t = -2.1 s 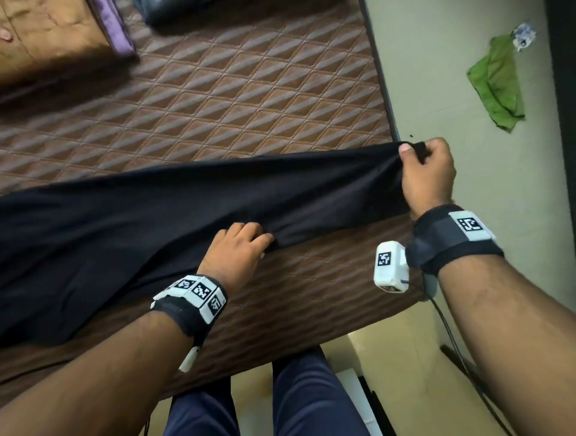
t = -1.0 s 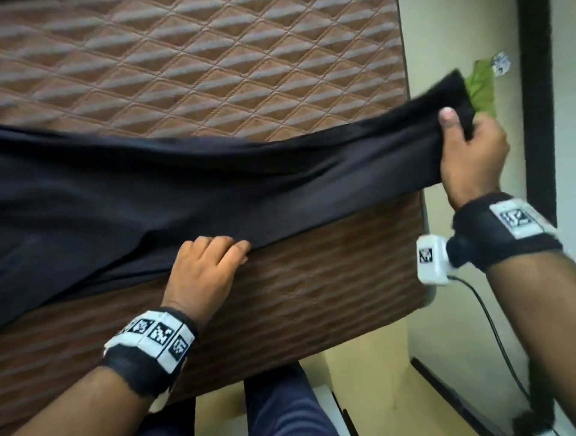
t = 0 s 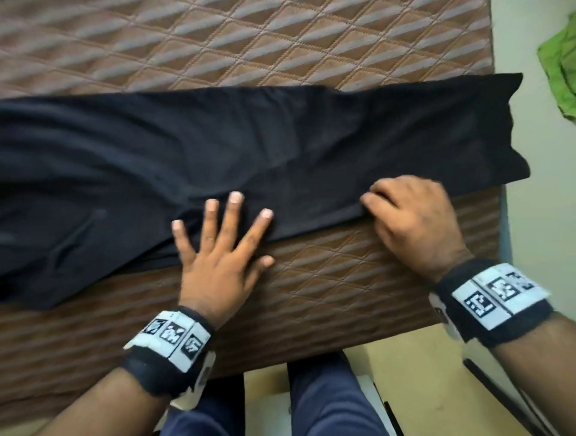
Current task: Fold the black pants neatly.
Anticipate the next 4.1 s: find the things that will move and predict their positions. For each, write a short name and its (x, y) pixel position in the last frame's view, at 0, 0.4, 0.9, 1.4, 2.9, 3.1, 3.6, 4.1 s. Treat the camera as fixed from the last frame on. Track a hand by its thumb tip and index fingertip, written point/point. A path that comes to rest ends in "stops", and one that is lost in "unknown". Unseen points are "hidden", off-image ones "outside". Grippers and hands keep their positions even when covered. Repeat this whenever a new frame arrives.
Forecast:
black pants: (180, 166) (185, 163) (120, 176) (148, 166) (190, 164) (191, 166) (165, 188) (165, 188)
left hand: (267, 256)/(260, 210) (87, 292)/(78, 277) (22, 314)/(29, 309) outside (77, 265)/(82, 260) (96, 271)/(96, 243) (334, 217)/(325, 177) (370, 183)/(357, 136)
right hand: (379, 206)/(367, 193) (272, 234)/(256, 225) (186, 271)/(177, 256) (41, 310)/(40, 305) (203, 258)/(197, 276) (209, 264)/(208, 278) (401, 178)/(414, 141) (420, 146)/(450, 97)

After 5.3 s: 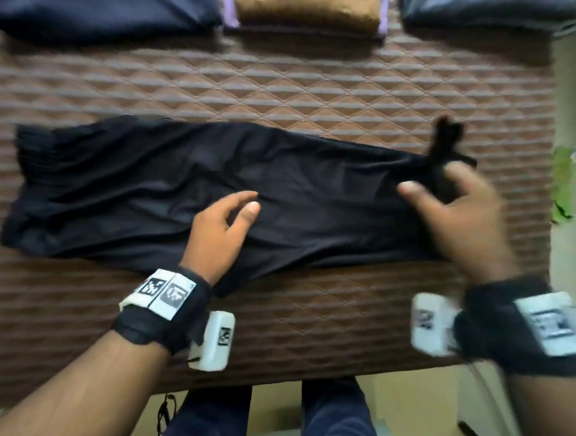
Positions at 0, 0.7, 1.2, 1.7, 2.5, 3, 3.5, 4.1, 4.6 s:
black pants: (252, 180) (215, 180) (215, 180) (263, 184) (83, 166) (101, 177) (109, 186) (220, 180) (261, 217)
left hand: (252, 200)/(254, 191) (225, 216)/(220, 177) (303, 220)/(297, 185) (278, 237)/(256, 205) (21, 210)/(47, 208) (60, 217)/(39, 188) (11, 237)/outside (155, 242)/(127, 207) (172, 298)/(172, 293)
right hand: (398, 180)/(424, 197) (285, 226)/(295, 199) (344, 198)/(367, 162) (372, 220)/(387, 200) (61, 209)/(75, 207) (153, 237)/(164, 233) (200, 240)/(210, 234) (286, 261)/(292, 244) (306, 268)/(343, 269)

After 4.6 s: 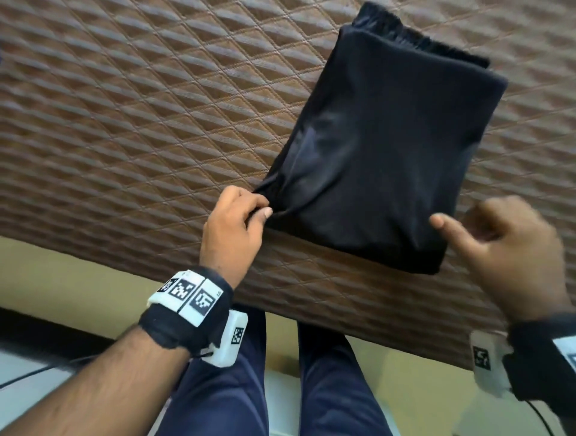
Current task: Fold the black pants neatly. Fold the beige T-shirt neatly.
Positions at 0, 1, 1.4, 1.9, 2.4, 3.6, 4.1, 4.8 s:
black pants: (387, 148) (361, 163) (378, 139) (378, 139) (378, 139) outside outside outside
left hand: (264, 208)/(264, 204) (255, 209)/(245, 200) (310, 222)/(312, 176) (360, 172)/(357, 125) (370, 91)/(340, 27) unknown
right hand: (436, 215)/(468, 233) (307, 117)/(302, 94) (324, 231)/(351, 197) (367, 168)/(389, 127) (479, 121)/(534, 100) unknown

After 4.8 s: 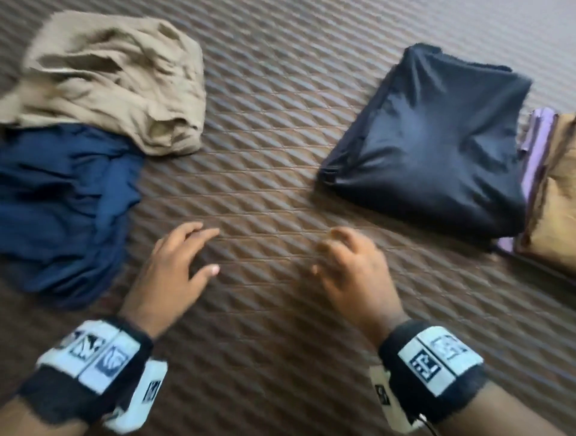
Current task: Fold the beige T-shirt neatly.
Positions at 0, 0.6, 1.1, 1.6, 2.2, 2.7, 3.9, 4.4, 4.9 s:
beige T-shirt: (117, 76) (117, 76) (140, 168) (242, 422) hidden hidden hidden hidden hidden
left hand: (217, 270)/(219, 233) (128, 327)/(69, 285) (131, 321)/(70, 284) outside unknown
right hand: (314, 269)/(318, 246) (138, 193)/(108, 153) (121, 320)/(178, 302) outside unknown

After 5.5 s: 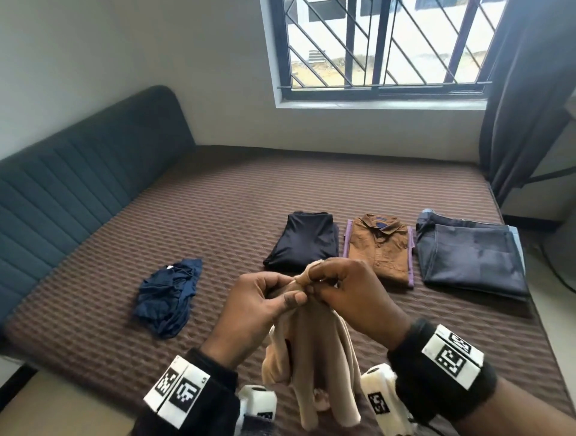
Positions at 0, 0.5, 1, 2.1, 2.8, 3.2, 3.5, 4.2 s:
beige T-shirt: (313, 346) (315, 353) (301, 353) (290, 350) (296, 357) (297, 352) (295, 342) (277, 338)
left hand: (307, 296)/(306, 287) (296, 301)/(291, 259) (294, 290)/(291, 249) (290, 294)/(277, 214) (285, 313)/(277, 247) (288, 298)/(270, 237) (270, 298)/(275, 254) (226, 270)/(222, 260)
right hand: (314, 287)/(299, 280) (321, 293)/(313, 296) (318, 275)/(308, 268) (288, 287)/(280, 279) (289, 298)/(286, 295) (286, 289)/(287, 287) (291, 303)/(288, 283) (288, 286)/(297, 291)

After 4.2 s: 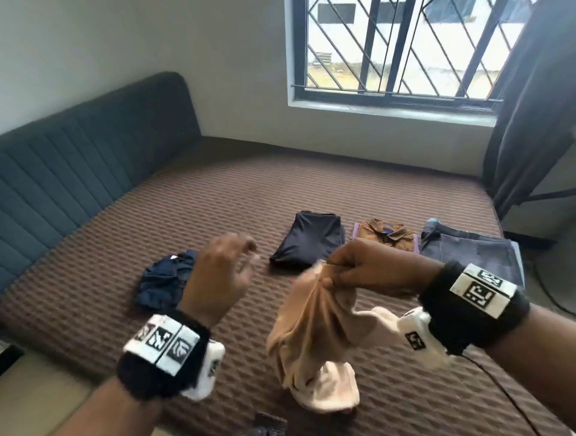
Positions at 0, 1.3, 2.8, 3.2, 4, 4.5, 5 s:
beige T-shirt: (315, 333) (143, 244) (80, 209) (213, 225) (575, 406) (403, 387) (287, 317)
left hand: (262, 262)/(257, 252) (93, 131)/(84, 131) outside (95, 190)/(82, 202) (515, 414)/(511, 421) (313, 391)/(314, 396) (215, 333)/(214, 325)
right hand: (326, 282)/(336, 288) (240, 248)/(229, 244) (241, 119)/(236, 119) (370, 149)/(366, 150) outside (410, 243)/(406, 230) (303, 258)/(300, 258)

